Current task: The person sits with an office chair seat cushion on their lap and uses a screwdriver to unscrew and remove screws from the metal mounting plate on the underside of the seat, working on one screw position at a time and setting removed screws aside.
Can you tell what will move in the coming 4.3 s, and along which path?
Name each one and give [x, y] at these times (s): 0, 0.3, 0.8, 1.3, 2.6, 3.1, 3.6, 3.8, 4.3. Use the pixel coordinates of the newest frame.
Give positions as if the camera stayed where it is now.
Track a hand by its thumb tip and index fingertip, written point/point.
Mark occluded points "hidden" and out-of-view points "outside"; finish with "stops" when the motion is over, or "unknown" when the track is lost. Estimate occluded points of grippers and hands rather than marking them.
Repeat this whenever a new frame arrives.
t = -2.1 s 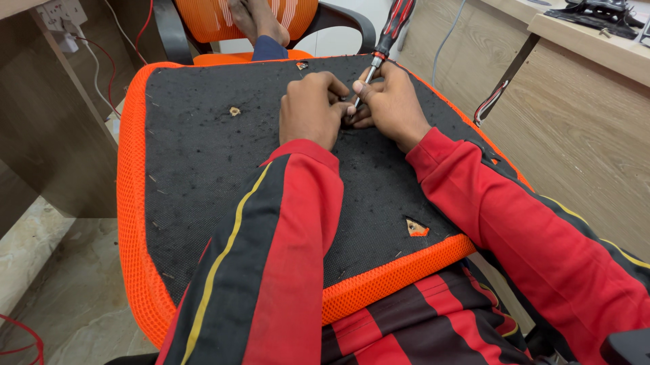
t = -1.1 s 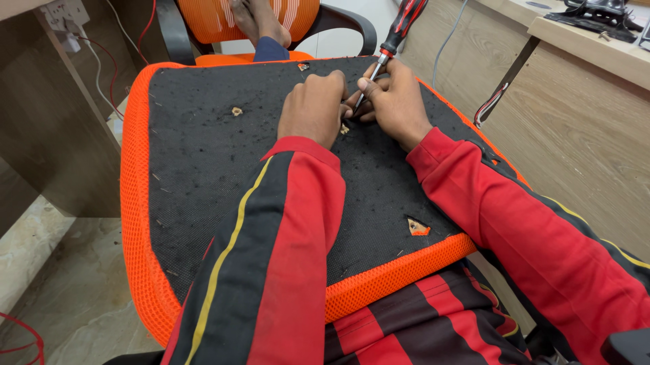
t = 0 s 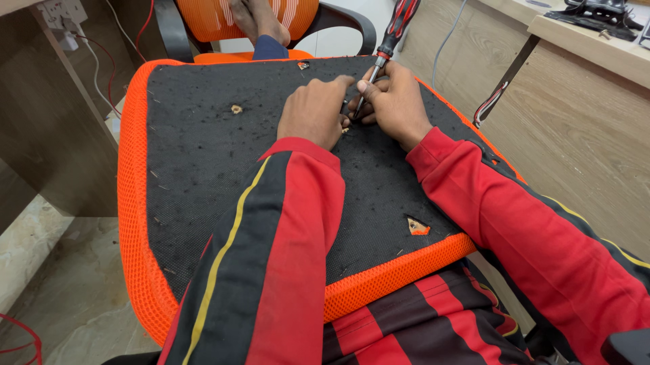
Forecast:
red and black screwdriver: [386, 50] [391, 48] [401, 44] [400, 45] [383, 48] [398, 46] [402, 47] [401, 44] [398, 40]
left hand: [342, 120]/[345, 88] [344, 116]/[345, 97] [352, 124]/[348, 107] [339, 120]/[338, 108] [350, 108]/[349, 112] [351, 127]/[340, 113] stops
right hand: [362, 82]/[366, 80] [364, 80]/[369, 78] [375, 72]/[378, 72] [372, 75]/[374, 74] [365, 82]/[365, 82] [371, 71]/[372, 70] [373, 73]/[373, 71] [370, 70]/[371, 68] [371, 67]/[372, 66]

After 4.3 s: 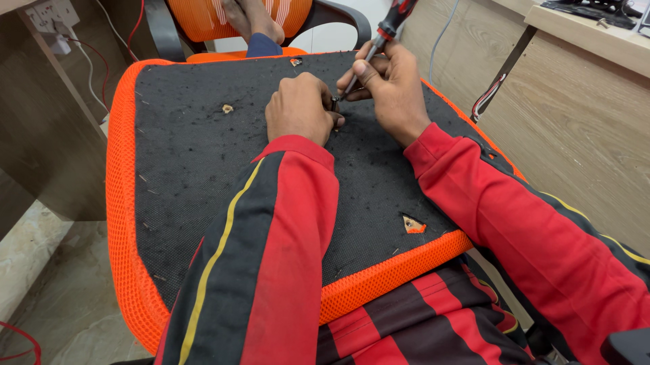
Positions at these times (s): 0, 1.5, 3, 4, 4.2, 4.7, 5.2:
red and black screwdriver: [387, 30] [373, 86] [371, 90] [369, 87] [382, 69] [374, 72] [361, 103]
left hand: [338, 121]/[329, 107] [334, 125]/[312, 73] [334, 123]/[305, 66] [334, 123]/[307, 74] stops
right hand: [361, 59]/[362, 58] [369, 71]/[380, 91] [370, 78]/[387, 103] [368, 79]/[386, 98] [383, 50]/[382, 80] [372, 65]/[385, 96] [355, 99]/[387, 114]

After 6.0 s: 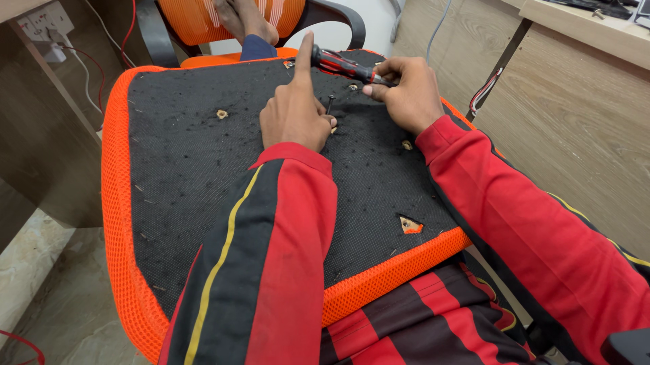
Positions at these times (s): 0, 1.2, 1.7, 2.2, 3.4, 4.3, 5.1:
red and black screwdriver: [364, 74] [398, 60] [376, 58] [361, 52] [323, 55] [313, 51] [337, 48]
long dark screw: [329, 105] hidden hidden hidden hidden hidden [298, 93]
left hand: [328, 122]/[302, 31] [325, 125]/[327, 117] [323, 129]/[317, 116] [298, 100]/[302, 94] [294, 110]/[295, 83] [297, 109]/[294, 83] [303, 101]/[296, 79]
right hand: [369, 91]/[378, 73] [370, 79]/[370, 69] [351, 95]/[353, 79] [339, 91]/[343, 74] [315, 103]/[320, 86] [321, 99]/[321, 81] [326, 92]/[320, 80]

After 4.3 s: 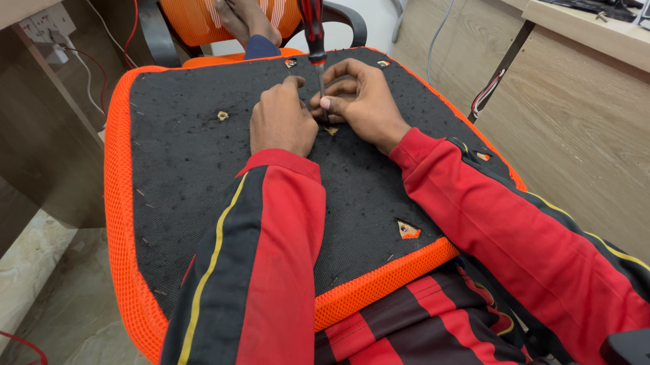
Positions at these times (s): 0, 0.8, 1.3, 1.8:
red and black screwdriver: [317, 51] [341, 48] [376, 29] [369, 27]
long dark screw: hidden [302, 92] [327, 106] [329, 107]
left hand: [300, 109]/[298, 82] [306, 100]/[299, 79] [330, 120]/[325, 102] [333, 119]/[327, 108]
right hand: [325, 99]/[324, 80] [329, 92]/[324, 80] [355, 57]/[355, 50] [349, 59]/[350, 51]

